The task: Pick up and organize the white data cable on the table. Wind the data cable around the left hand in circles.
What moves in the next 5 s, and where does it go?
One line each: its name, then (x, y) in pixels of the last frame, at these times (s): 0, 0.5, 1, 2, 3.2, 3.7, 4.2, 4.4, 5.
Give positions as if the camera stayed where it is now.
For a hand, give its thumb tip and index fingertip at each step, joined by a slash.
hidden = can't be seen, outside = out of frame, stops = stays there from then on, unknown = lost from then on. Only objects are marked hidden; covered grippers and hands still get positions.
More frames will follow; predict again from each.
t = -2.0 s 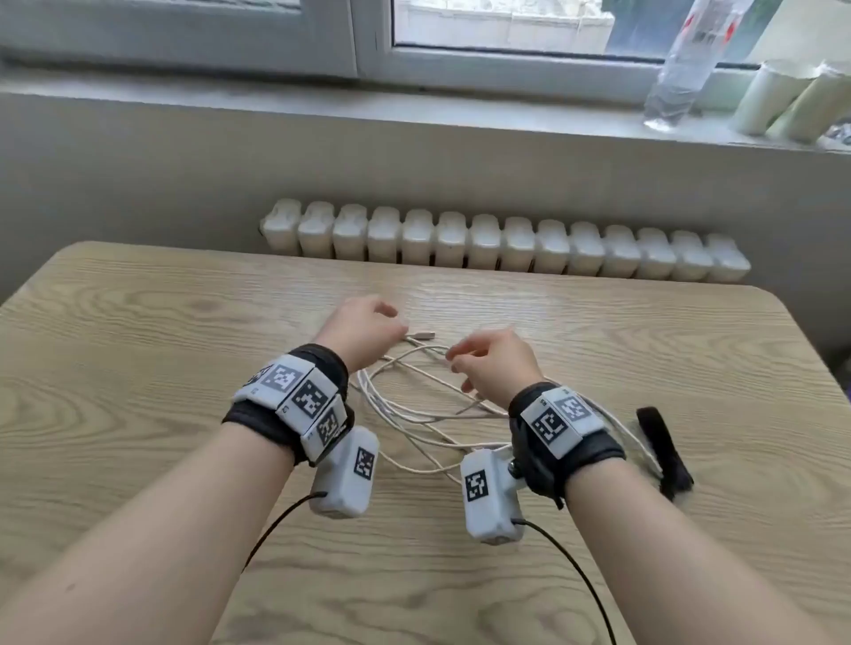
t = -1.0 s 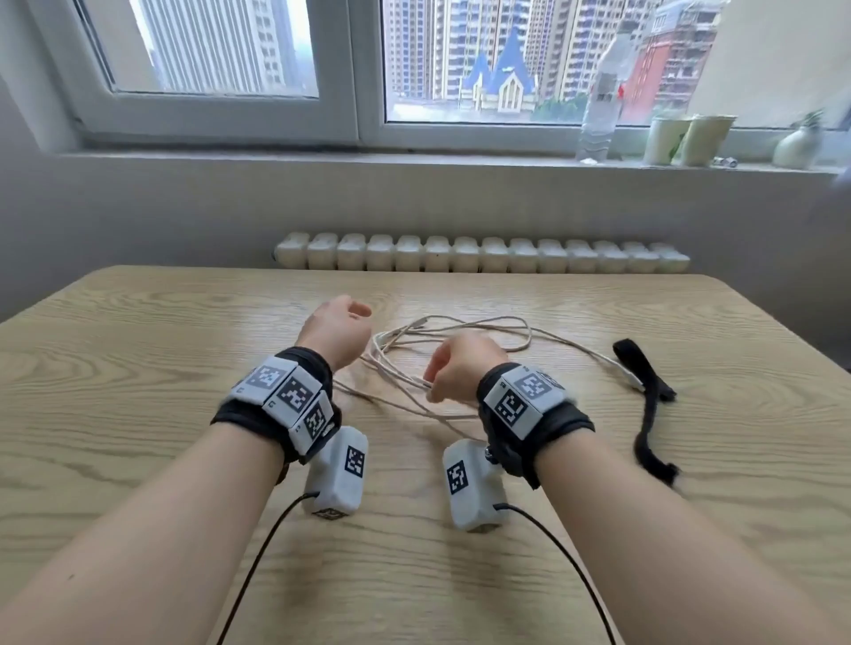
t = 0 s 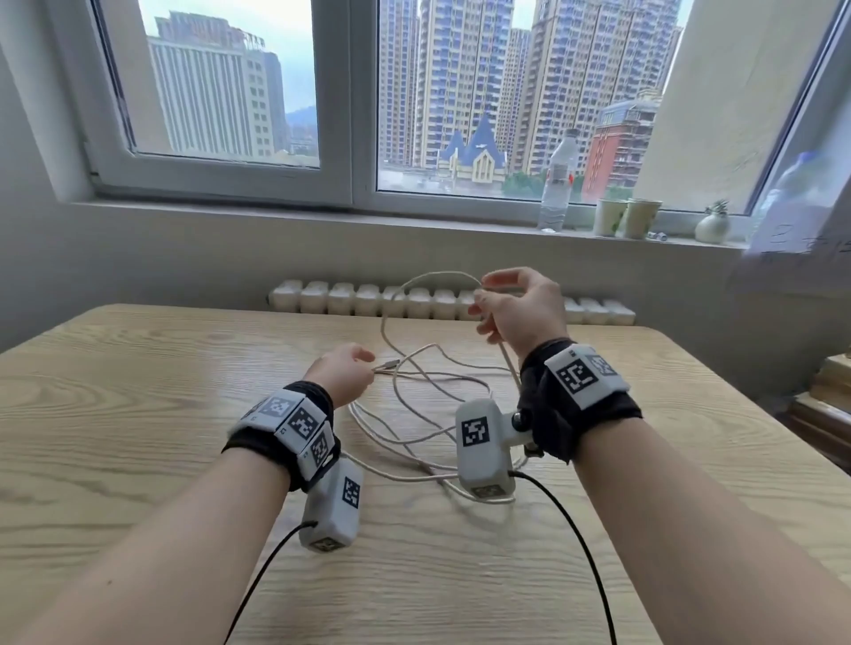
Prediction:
white data cable: (425, 386) (412, 395) (390, 401) (396, 392) (407, 403) (413, 399) (435, 406) (444, 402) (430, 391)
left hand: (369, 373)/(374, 356) (360, 406)/(357, 386) (351, 391)/(359, 386) (335, 344)/(337, 357) (368, 334)/(366, 338) (392, 291)/(393, 311) (413, 308)/(429, 339) (433, 315)/(453, 324) (421, 320)/(423, 298)
right hand: (478, 295)/(482, 284) (470, 356)/(468, 344) (423, 341)/(413, 339) (466, 327)/(460, 326) (469, 349)/(470, 334) (420, 334)/(416, 332) (485, 285)/(478, 288) (500, 289)/(505, 296) (418, 371)/(412, 363)

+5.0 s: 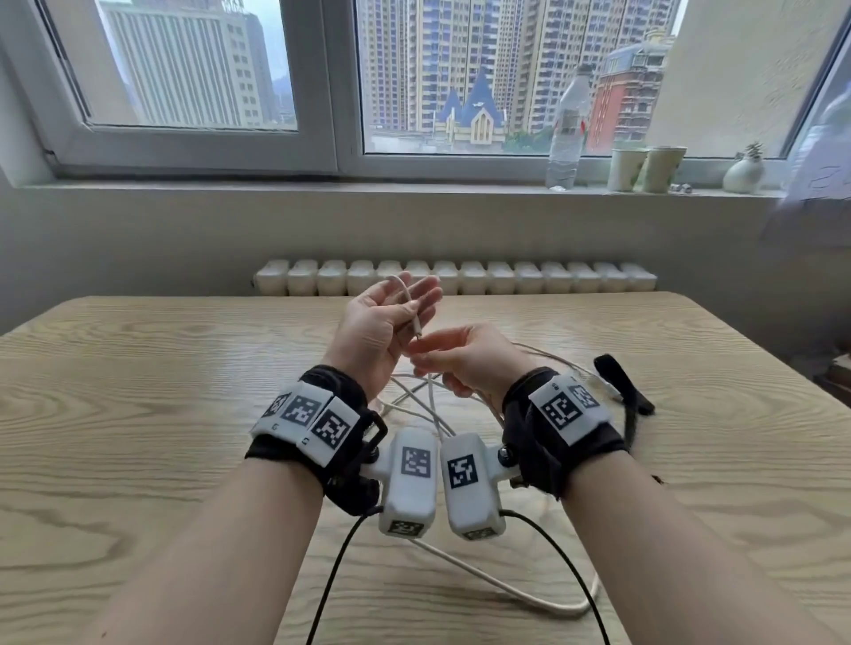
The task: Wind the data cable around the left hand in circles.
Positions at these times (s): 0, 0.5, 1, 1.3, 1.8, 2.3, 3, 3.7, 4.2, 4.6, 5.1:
white data cable: (428, 392) (426, 389) (437, 393) (435, 396) (414, 404) (417, 404) (434, 399) (428, 388) (409, 394) (402, 392) (418, 383)
left hand: (415, 303)/(417, 276) (409, 338)/(427, 308) (419, 355)/(466, 366) (419, 331)/(447, 347) (380, 316)/(395, 297) (395, 327)/(406, 312) (425, 348)/(464, 386) (385, 303)/(427, 302) (355, 298)/(393, 290) (351, 294)/(380, 285) (367, 304)/(376, 296)
right hand: (414, 363)/(407, 355) (441, 349)/(435, 334) (457, 321)/(465, 314) (448, 331)/(454, 334) (411, 378)/(401, 372) (410, 381)/(402, 367) (436, 344)/(443, 327) (448, 327)/(450, 339) (405, 379)/(396, 392) (413, 405)/(423, 391) (443, 348)/(435, 354)

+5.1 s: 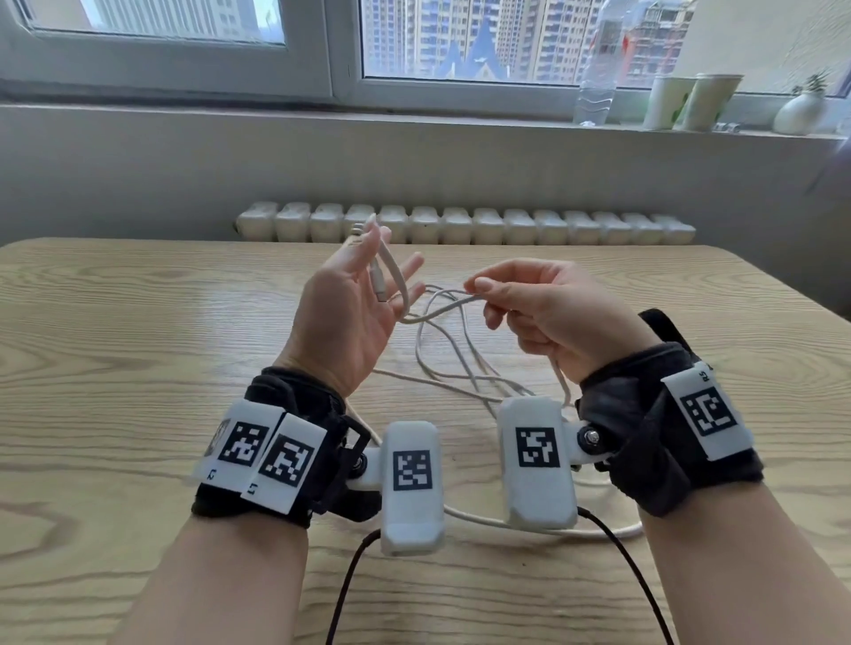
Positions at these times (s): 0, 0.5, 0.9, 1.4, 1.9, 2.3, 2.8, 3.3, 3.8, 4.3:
white data cable: (439, 332) (453, 345) (459, 349) (470, 331) (439, 319) (418, 312) (414, 312) (440, 332) (460, 332) (470, 326)
left hand: (375, 226)/(385, 224) (421, 246)/(434, 235) (455, 295)/(499, 316) (451, 260)/(470, 314) (394, 219)/(462, 213) (357, 218)/(405, 211) (360, 219)/(401, 224) (402, 228)/(457, 258) (458, 258)/(507, 331) (437, 242)/(440, 311)
right hand: (474, 287)/(462, 295) (466, 286)/(456, 269) (463, 284)/(473, 257) (488, 256)/(500, 258) (452, 295)/(436, 298) (415, 324)/(398, 322) (406, 351)/(417, 362) (449, 291)/(454, 300) (480, 260)/(488, 241) (482, 257)/(494, 261)

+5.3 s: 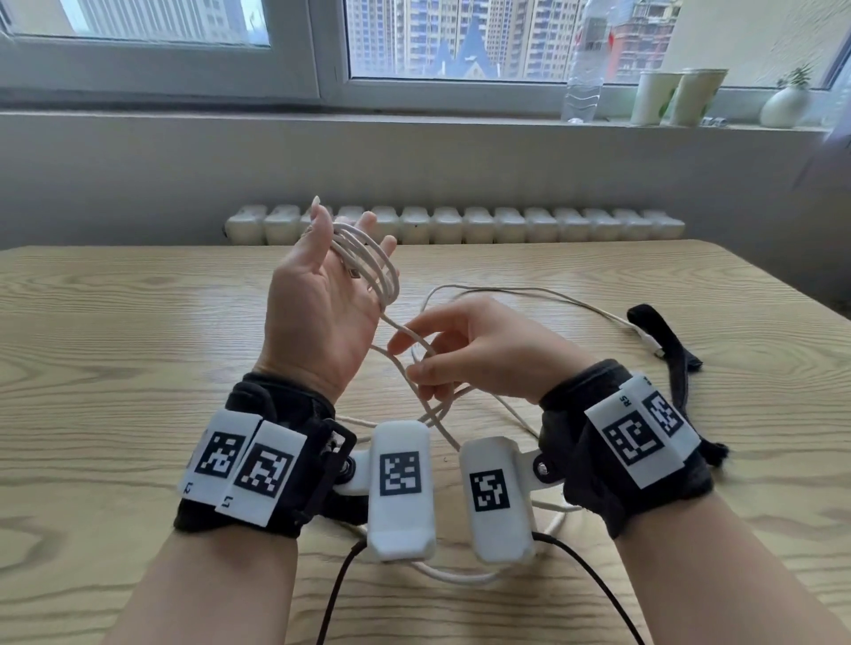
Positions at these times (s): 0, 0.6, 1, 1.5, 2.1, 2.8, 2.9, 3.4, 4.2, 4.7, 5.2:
white data cable: (388, 306) (415, 327) (428, 339) (416, 332) (419, 319) (429, 316) (432, 316) (443, 327) (382, 292) (415, 323) (426, 319)
left hand: (320, 209)/(344, 212) (426, 251)/(427, 245) (459, 311)/(438, 290) (378, 248)/(390, 266) (380, 240)/(404, 242) (424, 333)/(420, 294) (425, 321)/(413, 299) (411, 273)/(415, 308) (348, 230)/(382, 214) (442, 318)/(438, 285) (365, 246)/(360, 265)
right hand: (409, 375)/(391, 354) (463, 342)/(426, 304) (465, 323)/(456, 294) (432, 302)/(431, 283) (453, 301)/(459, 291) (466, 273)/(474, 288) (478, 256)/(486, 268) (491, 246)/(499, 252) (401, 355)/(385, 341) (476, 324)/(441, 295) (444, 305)/(462, 298)

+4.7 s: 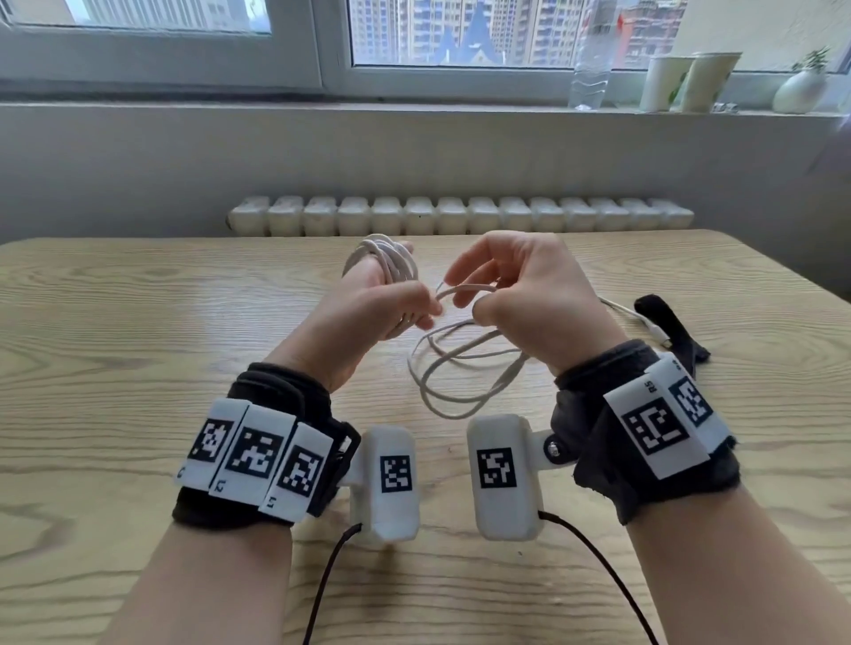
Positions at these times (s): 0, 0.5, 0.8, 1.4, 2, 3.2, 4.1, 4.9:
white data cable: (419, 313) (430, 309) (427, 310) (426, 308) (401, 285) (411, 317) (415, 318) (452, 326)
left hand: (446, 308)/(442, 275) (369, 235)/(363, 254) (377, 256)/(372, 280) (388, 226)/(371, 275) (336, 207)/(410, 218) (404, 235)/(435, 269) (413, 235)/(448, 290) (440, 267)/(428, 325)
right hand: (481, 314)/(445, 284) (448, 295)/(466, 287) (472, 268)/(476, 273) (508, 261)/(503, 268) (421, 323)/(417, 332) (431, 311)/(423, 274) (446, 285)/(437, 249) (464, 276)/(482, 275)

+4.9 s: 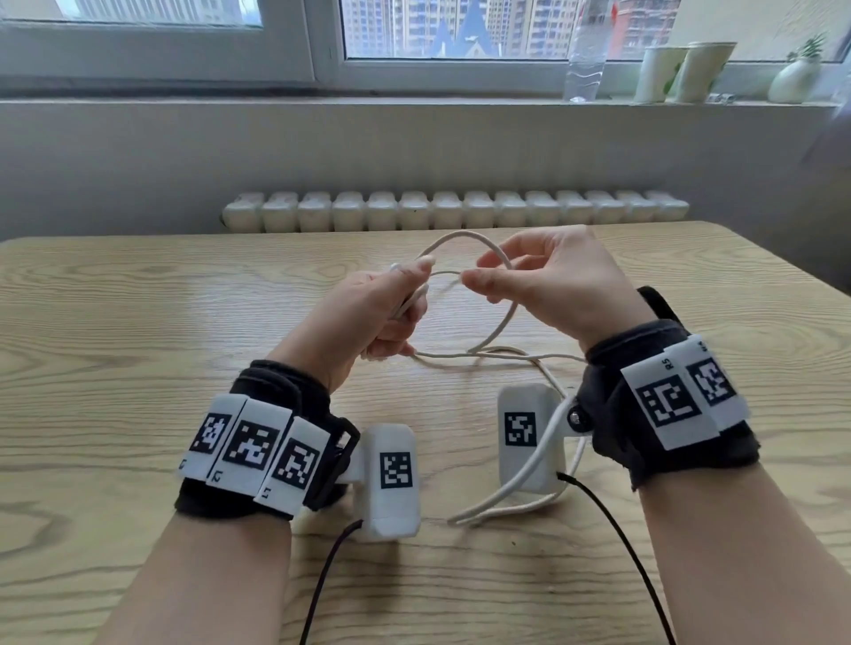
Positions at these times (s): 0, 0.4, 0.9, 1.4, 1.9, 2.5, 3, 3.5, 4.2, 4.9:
white data cable: (445, 319) (450, 311) (453, 311) (418, 309) (417, 307) (381, 278) (386, 300) (403, 315) (436, 305) (384, 268)
left hand: (433, 261)/(421, 319) (431, 255)/(406, 309) (491, 366)/(467, 356) (423, 335)/(414, 332) (384, 227)/(395, 263) (352, 216)/(383, 203) (375, 228)/(407, 243) (407, 239)/(446, 316) (438, 263)/(426, 317) (339, 201)/(400, 195)
right hand: (456, 270)/(475, 268) (480, 267)/(479, 248) (474, 273)/(457, 267) (479, 216)/(485, 215) (469, 262)/(475, 275) (395, 320)/(403, 334) (430, 322)/(410, 300) (449, 248)/(450, 238) (449, 242)/(463, 251) (411, 299)/(400, 286)

